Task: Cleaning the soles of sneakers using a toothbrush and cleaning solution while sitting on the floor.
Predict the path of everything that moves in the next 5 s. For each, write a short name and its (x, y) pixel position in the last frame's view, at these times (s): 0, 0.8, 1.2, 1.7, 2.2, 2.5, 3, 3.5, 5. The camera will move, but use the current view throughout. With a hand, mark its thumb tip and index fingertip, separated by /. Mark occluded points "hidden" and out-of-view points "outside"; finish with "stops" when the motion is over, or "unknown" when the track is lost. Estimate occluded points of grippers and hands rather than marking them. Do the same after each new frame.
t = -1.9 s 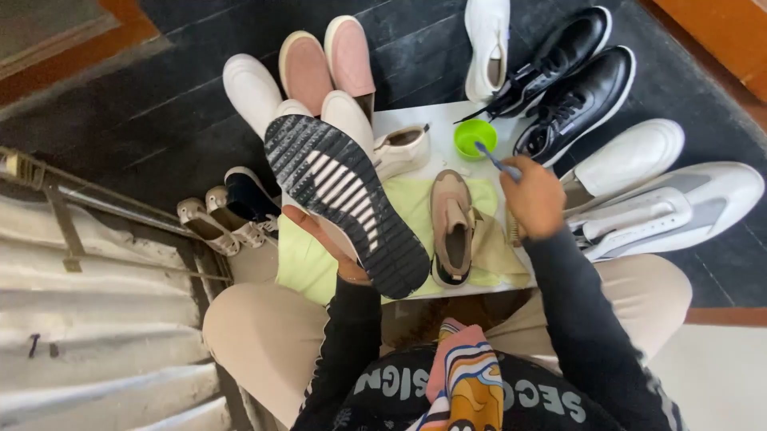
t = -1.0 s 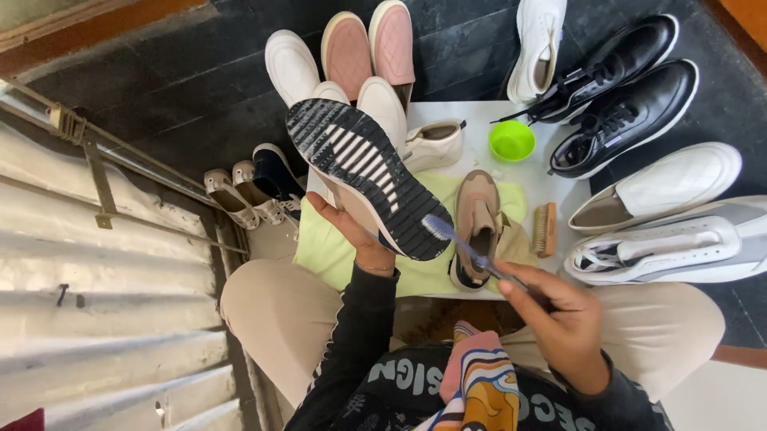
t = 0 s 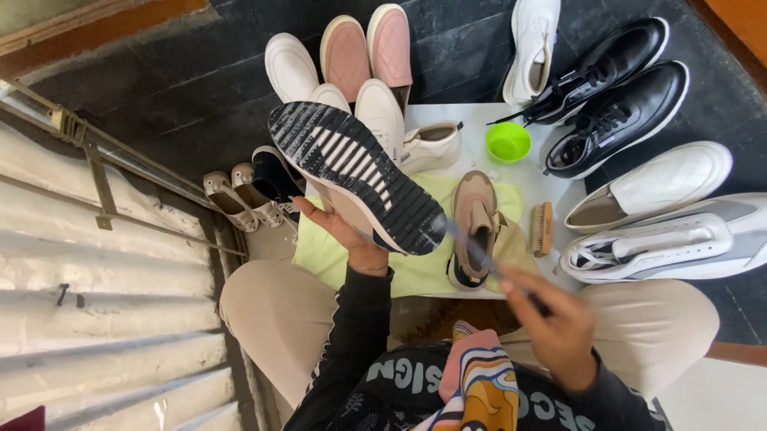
beige sneaker with black-and-white sole: (355, 178) (359, 184) (364, 189) (368, 194) (380, 196) (384, 199) (393, 200) (396, 203) (437, 220)
blue toothbrush: (489, 263) (478, 263) (461, 285) (460, 284) (456, 292) (474, 268) (480, 256) (474, 271) (495, 252)
left hand: (300, 204)/(317, 162) (298, 207)/(315, 167) (301, 209)/(317, 168) (302, 205)/(324, 167) (310, 203)/(328, 171) (315, 202)/(345, 162) (319, 202)/(359, 162) (323, 201)/(356, 163) (354, 203)/(410, 168)
right hand: (504, 293)/(504, 269) (494, 290)/(492, 270) (476, 310)/(473, 291) (476, 313)/(474, 291) (471, 316)/(468, 296) (488, 295)/(488, 281) (493, 287)/(496, 265) (487, 295)/(484, 281) (507, 279)/(507, 268)

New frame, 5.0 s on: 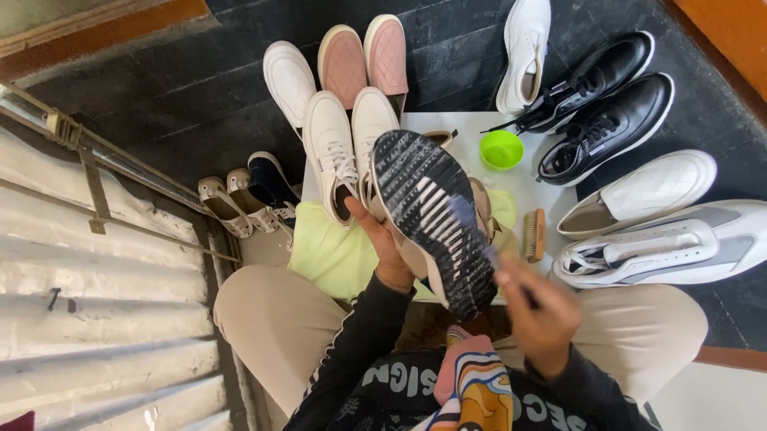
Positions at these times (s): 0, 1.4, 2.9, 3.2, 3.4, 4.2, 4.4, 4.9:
beige sneaker with black-and-white sole: (434, 223) (440, 232) (441, 238) (440, 238) (449, 241) (457, 247) stops
blue toothbrush: (491, 254) (490, 263) (465, 278) (466, 276) (499, 252) (502, 250) (490, 257) (484, 255)
left hand: (352, 207)/(407, 172) (358, 203)/(418, 171) (360, 200)/(421, 173) (361, 201)/(424, 177) (363, 203)/(427, 174) (369, 205)/(429, 218) (370, 207)/(440, 211) (368, 207)/(417, 230)
right hand: (503, 281)/(503, 269) (498, 290)/(501, 276) (475, 296)/(479, 280) (485, 290)/(487, 275) (509, 276)/(514, 262) (507, 275)/(514, 262) (503, 277)/(497, 279) (491, 279)/(495, 265)

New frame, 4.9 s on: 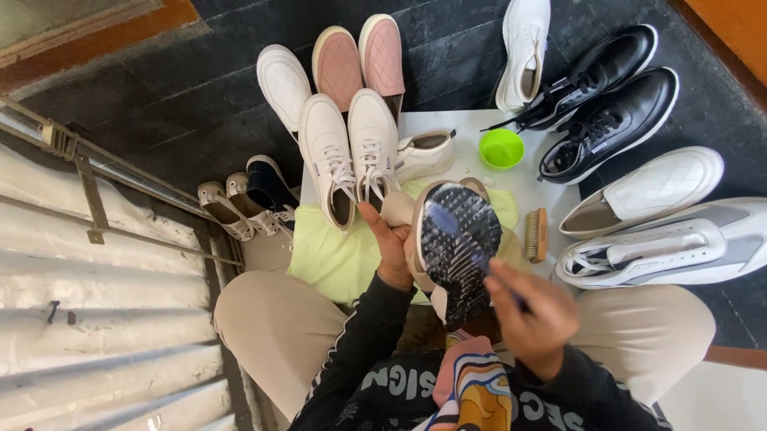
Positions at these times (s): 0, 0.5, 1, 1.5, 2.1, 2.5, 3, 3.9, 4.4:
beige sneaker with black-and-white sole: (455, 250) (439, 238) (436, 233) (422, 227) (418, 227) (416, 233) (417, 233) (406, 221) (402, 219)
blue toothbrush: (482, 260) (467, 261) (481, 242) (477, 241) (484, 238) (457, 261) (451, 270) (446, 275) (462, 268)
left hand: (364, 210)/(415, 233) (356, 203)/(423, 195) (354, 199)/(412, 166) (346, 201)/(394, 161) (344, 201)/(390, 167) (348, 201)/(399, 175) (349, 199)/(401, 179) (335, 204)/(374, 166) (334, 205)/(376, 164)
right hand: (489, 285)/(493, 270) (476, 283)/(478, 265) (493, 269)/(492, 261) (489, 268)/(493, 254) (488, 272)/(490, 260) (467, 285)/(470, 268) (465, 295)/(465, 280) (460, 296)/(460, 280) (472, 294)/(470, 287)

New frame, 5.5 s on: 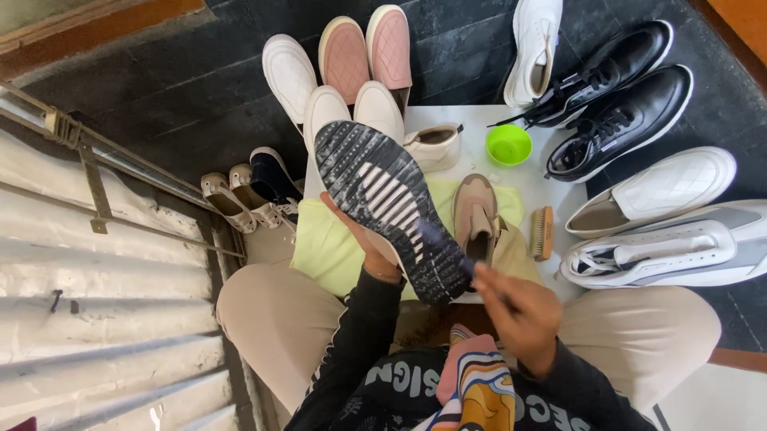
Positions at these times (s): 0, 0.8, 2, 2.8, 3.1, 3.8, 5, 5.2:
beige sneaker with black-and-white sole: (391, 211) (390, 208) (398, 201) (480, 188) (396, 175) (381, 179) (379, 175) (380, 171)
blue toothbrush: (467, 266) (461, 264) (478, 249) (504, 262) (483, 254) (500, 244) (479, 252) (450, 280)
left hand: (330, 203)/(349, 164) (322, 203)/(365, 157) (327, 201)/(362, 165) (441, 243)/(479, 204) (413, 229)/(412, 183) (401, 234)/(397, 192) (399, 222)/(389, 189) (398, 221)/(387, 187)
right hand: (480, 289)/(480, 273) (474, 289)/(473, 275) (473, 285)/(490, 252) (496, 283)/(517, 260) (495, 286)/(495, 261) (509, 278)/(513, 260) (489, 281)/(488, 266) (464, 304)/(463, 279)

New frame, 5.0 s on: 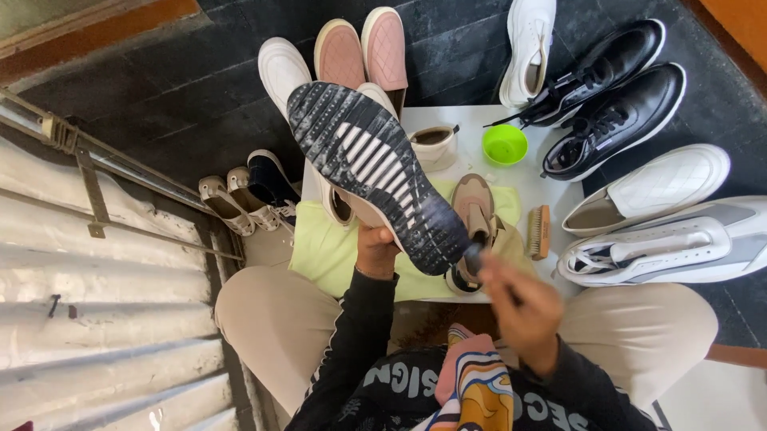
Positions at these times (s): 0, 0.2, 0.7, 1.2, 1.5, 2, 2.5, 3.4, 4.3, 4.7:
beige sneaker with black-and-white sole: (376, 177) (378, 173) (365, 168) (355, 167) (353, 166) (372, 173) (395, 180) (404, 192) (417, 197) (425, 201)
blue toothbrush: (476, 254) (447, 281) (463, 276) (474, 270) (458, 279) (473, 258) (479, 250) (479, 249) (459, 269) (465, 258)
left hand: (396, 225)/(386, 191) (396, 223)/(385, 190) (379, 218)/(380, 177) (370, 213)/(369, 170) (366, 212)/(366, 171) (392, 226)/(384, 175) (411, 236)/(401, 230) (406, 237)/(406, 222) (386, 213)/(410, 180) (394, 221)/(410, 180)
right hand: (485, 282)/(485, 268) (461, 305)/(459, 281) (475, 295)/(476, 275) (481, 298)/(480, 283) (473, 301)/(472, 281) (480, 283)/(485, 259) (485, 277)/(491, 253) (489, 278)/(488, 264) (478, 284)/(477, 273) (479, 275)/(479, 266)

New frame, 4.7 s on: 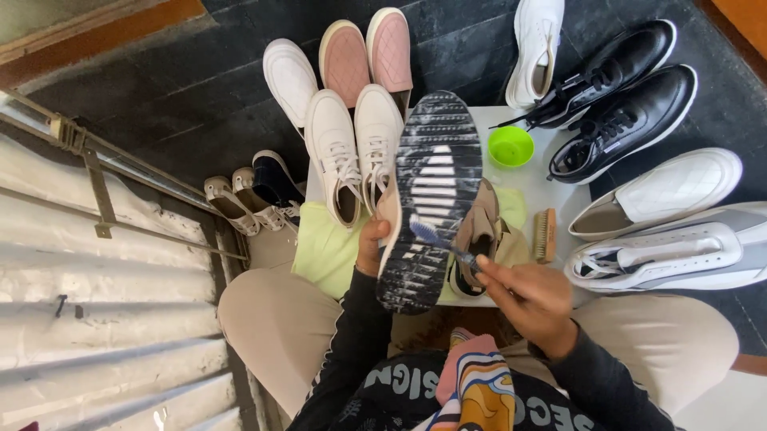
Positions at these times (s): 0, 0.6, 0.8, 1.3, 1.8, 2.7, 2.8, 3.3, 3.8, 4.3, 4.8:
beige sneaker with black-and-white sole: (428, 201) (435, 210) (427, 205) (435, 212) (445, 219) (456, 227) (458, 224) (454, 213) (456, 206) (452, 200) (453, 199)
blue toothbrush: (469, 259) (521, 193) (479, 227) (530, 169) (516, 201) (546, 192) (522, 205) (485, 225) (504, 205) (488, 222) (496, 214)
left hand: (397, 221)/(413, 180) (400, 228)/(407, 183) (404, 220)/(412, 171) (408, 230)/(421, 172) (408, 241)/(430, 176) (427, 253)/(454, 177) (430, 250)/(456, 175) (421, 242)/(440, 173) (440, 233)/(446, 166) (436, 238)/(427, 183) (444, 236)/(432, 179)
right hand: (483, 276)/(482, 266) (530, 218)/(532, 209) (495, 245)/(494, 237) (536, 190)/(541, 179) (522, 216)/(527, 207) (552, 219)/(556, 207) (528, 225)/(533, 212) (492, 243)/(499, 233) (514, 227)/(521, 222) (496, 236)/(499, 233) (502, 236)/(502, 231)

